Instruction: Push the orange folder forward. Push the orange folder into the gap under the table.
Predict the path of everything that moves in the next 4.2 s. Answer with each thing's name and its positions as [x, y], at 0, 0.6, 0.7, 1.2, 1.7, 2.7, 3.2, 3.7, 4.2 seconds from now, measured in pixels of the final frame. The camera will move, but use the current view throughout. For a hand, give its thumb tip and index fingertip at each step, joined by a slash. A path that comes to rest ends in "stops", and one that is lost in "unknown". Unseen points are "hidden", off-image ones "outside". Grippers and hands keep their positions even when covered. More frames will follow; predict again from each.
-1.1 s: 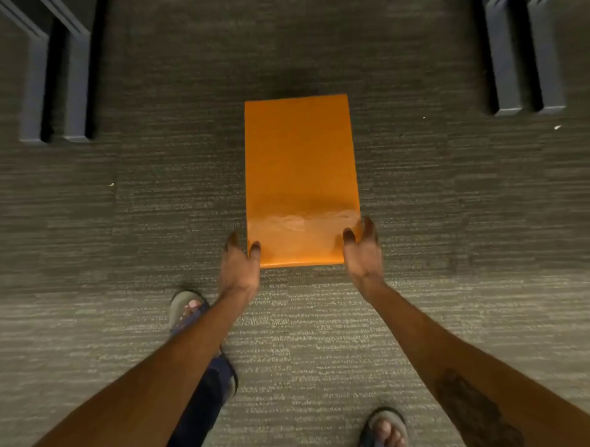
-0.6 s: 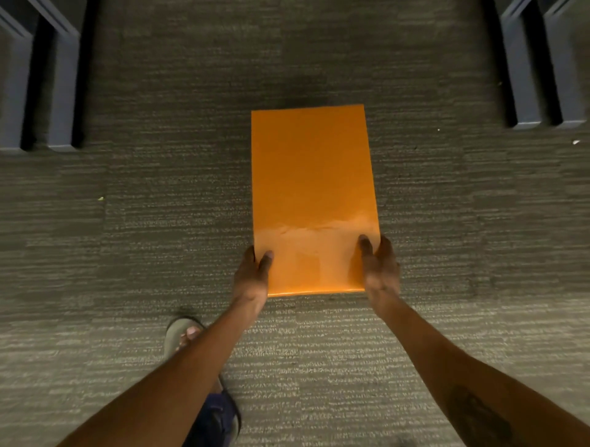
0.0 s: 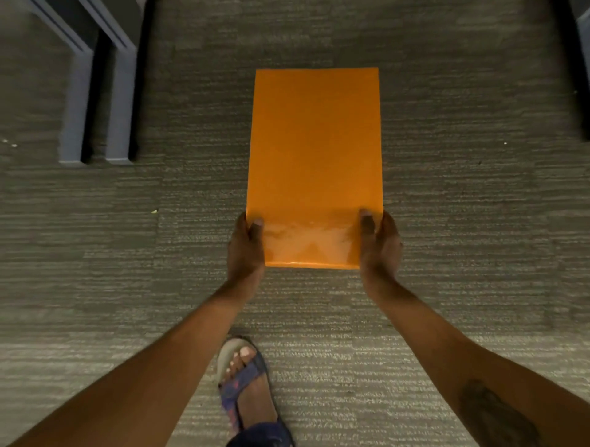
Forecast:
orange box folder: [315, 166] [261, 125] [257, 124] [255, 124] [255, 128] [255, 124] [199, 79] [147, 63] [145, 67]
left hand: [256, 218]/[253, 214] [207, 170]/[212, 173] [205, 169]/[210, 171] [204, 166]/[203, 166] [194, 184]/[176, 178] [203, 184]/[211, 188] [149, 140]/[161, 142] [96, 115]/[106, 112] [92, 116]/[92, 114]
right hand: [369, 211]/[372, 211] [311, 160]/[320, 165] [309, 160]/[316, 165] [305, 160]/[317, 162] [306, 180]/[334, 168] [308, 174]/[312, 173] [254, 131]/[258, 132] [200, 107]/[207, 107] [196, 112]/[202, 104]

